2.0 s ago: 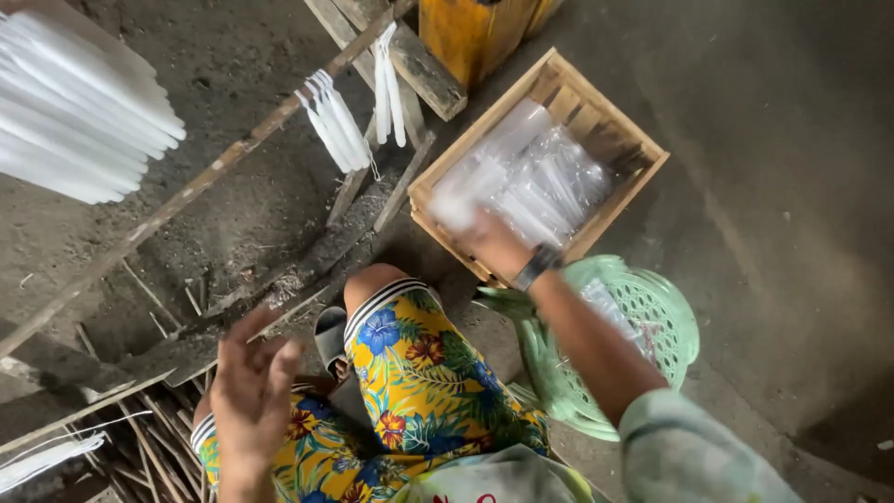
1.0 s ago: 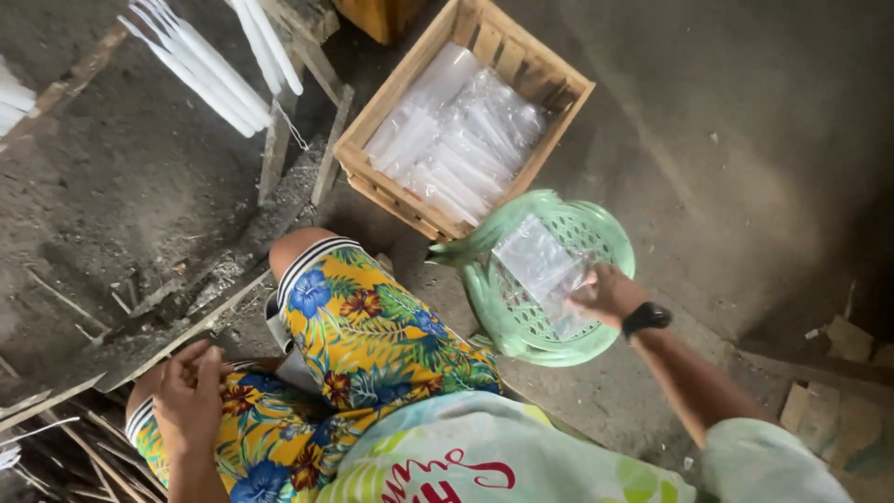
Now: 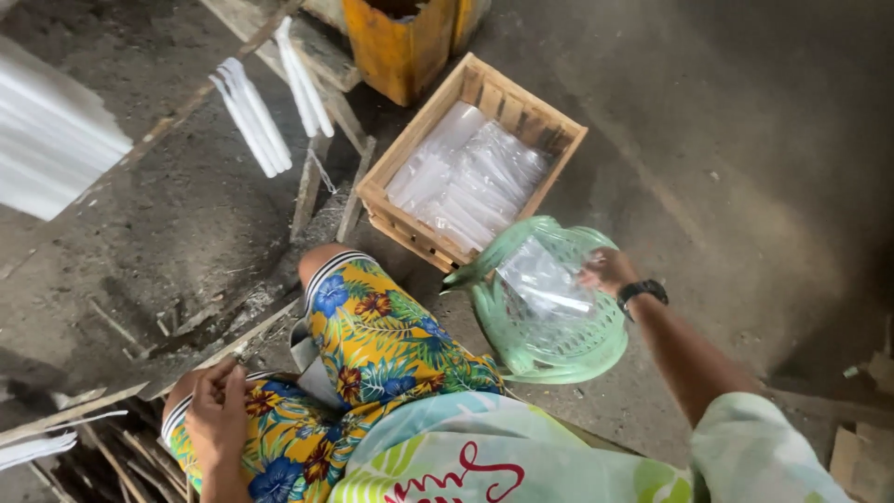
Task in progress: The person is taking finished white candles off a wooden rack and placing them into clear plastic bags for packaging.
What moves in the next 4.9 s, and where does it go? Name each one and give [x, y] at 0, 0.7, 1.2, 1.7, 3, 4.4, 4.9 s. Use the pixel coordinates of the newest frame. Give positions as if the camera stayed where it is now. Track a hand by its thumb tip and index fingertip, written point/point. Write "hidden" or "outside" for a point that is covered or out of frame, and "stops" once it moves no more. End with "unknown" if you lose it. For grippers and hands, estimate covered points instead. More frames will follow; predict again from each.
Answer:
clear plastic bag: [562, 284] [594, 264] [483, 354] [427, 337] [349, 250] [259, 143] [150, 230]
bunch of white candles: [254, 120] [254, 120] [254, 120] [254, 120] [264, 121] [100, 367] [14, 429]
thin wooden stick: [147, 144] [147, 144] [147, 144] [147, 144] [147, 144] [96, 188] outside
left hand: [236, 372]/[231, 365] [240, 371]/[231, 365] [479, 372]/[448, 309] [299, 333]/[314, 340] [239, 159]/[214, 145] outside outside
right hand: [584, 263]/[588, 256] [621, 254]/[617, 253] [493, 333]/[485, 337] [443, 322]/[436, 322] [338, 254]/[360, 264] [224, 90]/[240, 90] [97, 198]/[114, 191]

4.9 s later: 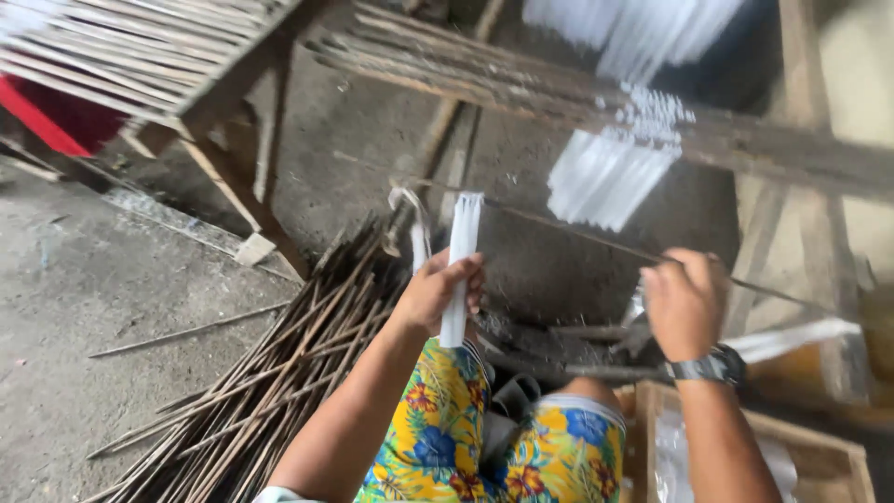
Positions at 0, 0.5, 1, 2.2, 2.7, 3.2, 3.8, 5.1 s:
clear plastic bag: [637, 302] [706, 298] [462, 263] [536, 376] [548, 375] [512, 386] [484, 415] [682, 428]
bunch of white candles: [460, 270] [50, 277] outside [492, 326] [505, 441] [477, 430] [481, 418] [678, 421]
thin wooden stick: [587, 235] [715, 250] [307, 287] hidden hidden hidden hidden hidden
left hand: [479, 258]/[472, 267] [65, 253]/[66, 269] outside [535, 355]/[527, 347] [559, 428]/[554, 437] [529, 412]/[520, 418] [506, 399]/[509, 404] [497, 336]/[494, 323]
right hand: [650, 269]/[659, 275] [717, 272]/[730, 276] [300, 305]/[316, 308] [584, 382]/[586, 392] [607, 373]/[598, 365] [554, 371]/[549, 363] [534, 373]/[523, 371] [783, 429]/[760, 416]

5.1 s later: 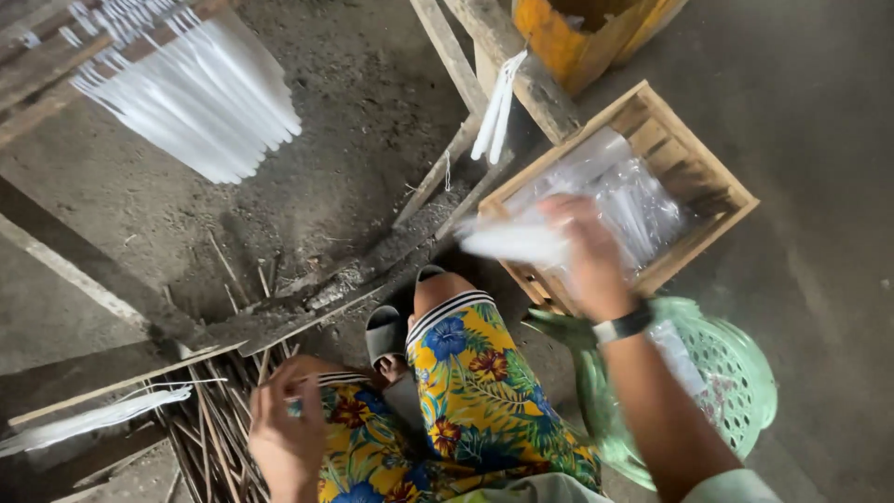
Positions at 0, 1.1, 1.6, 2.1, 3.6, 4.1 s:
clear plastic bag: [528, 240] [585, 259] stops
bunch of white candles: [520, 240] [585, 259] stops
clear plastic bag: hidden [714, 408] [709, 295] [715, 264] [666, 285] [665, 294]
left hand: [307, 378]/[294, 367] [336, 373]/[318, 366] [323, 378]/[308, 373] [636, 370]/[642, 336] [740, 322]/[730, 303] [730, 308]/[729, 300]
right hand: [566, 221]/[546, 219] [741, 427]/[737, 418] [758, 339]/[759, 335] [737, 321]/[727, 323] [664, 285]/[670, 283] [656, 292]/[649, 291]

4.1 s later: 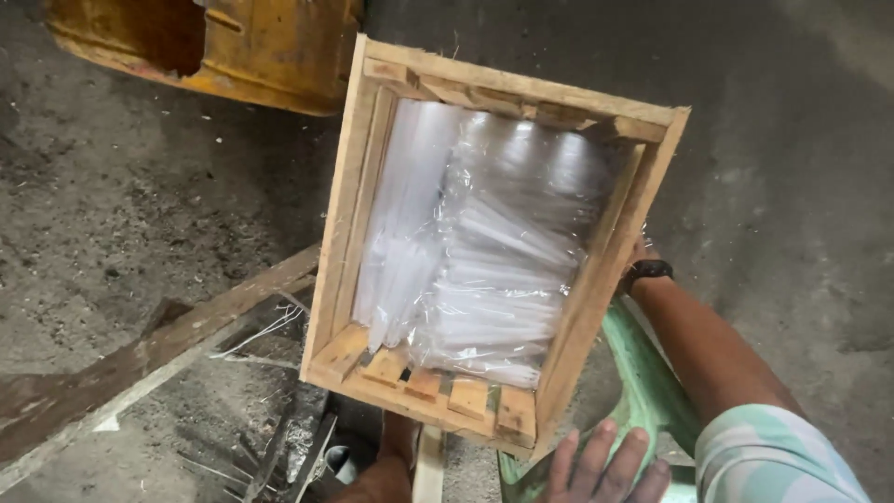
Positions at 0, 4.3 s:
clear plastic bag: [643, 240] outside
left hand: [666, 482]/[659, 460] outside
right hand: [629, 243]/[621, 243] outside

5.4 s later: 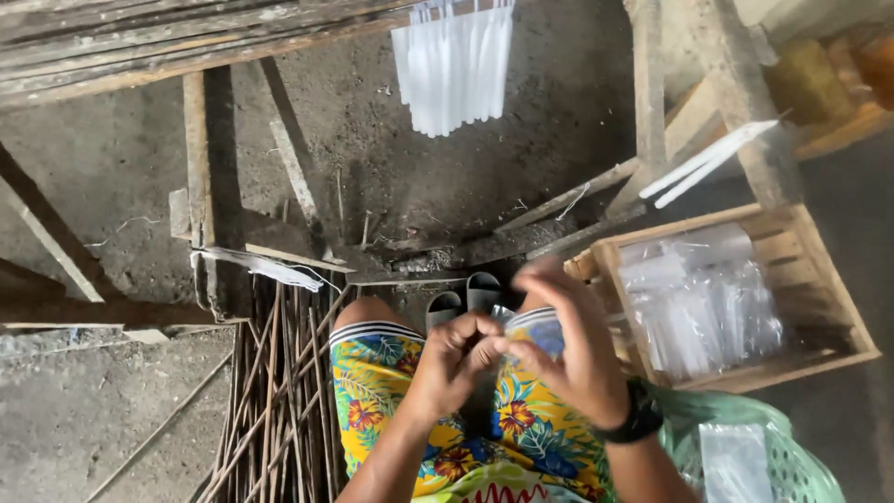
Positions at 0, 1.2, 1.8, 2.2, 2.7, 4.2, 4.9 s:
clear plastic bag: [503, 324] [523, 304] [487, 327] [493, 338] [578, 228] [557, 212] [536, 231]
thin wooden stick: hidden hidden [387, 23] [380, 55] [394, 211] [418, 205] [411, 207]
bunch of white candles: hidden hidden hidden [444, 75] [454, 265] [458, 241] [422, 301]
loose group of white candles: hidden hidden hidden [492, 64] [524, 258] [519, 230] [553, 199]
left hand: [504, 335]/[497, 346] [516, 334]/[513, 342] [399, 93]/[375, 76] [409, 93]/[373, 49] [415, 229]/[394, 205] [445, 228]/[432, 224] [447, 263]/[442, 262]
right hand: [518, 343]/[525, 297] [514, 351]/[532, 345] [516, 340]/[509, 336] [513, 331]/[508, 337] [614, 215]/[609, 212] [582, 197]/[579, 197] [558, 214]/[549, 220]

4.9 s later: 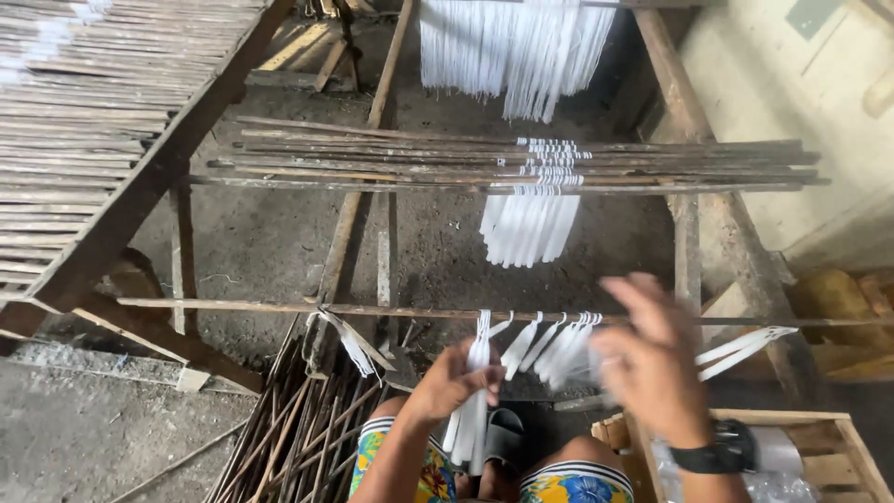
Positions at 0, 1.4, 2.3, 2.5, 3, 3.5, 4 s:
clear plastic bag: [584, 361] [519, 419] [497, 478] [492, 474] [531, 492] [704, 494] outside
bunch of white candles: [472, 398] outside [494, 486] [491, 483] [531, 492] [704, 494] outside
left hand: [501, 370]/[496, 368] outside [500, 479]/[509, 492] [507, 491]/[484, 458] [567, 486]/[577, 456] [498, 457]/[484, 440] [505, 476]/[492, 465]
right hand: [604, 351]/[596, 354] [547, 431]/[542, 419] [507, 454]/[498, 449] [510, 448]/[498, 442] outside/[575, 446] [736, 476]/[736, 471] [704, 455]/[697, 452]

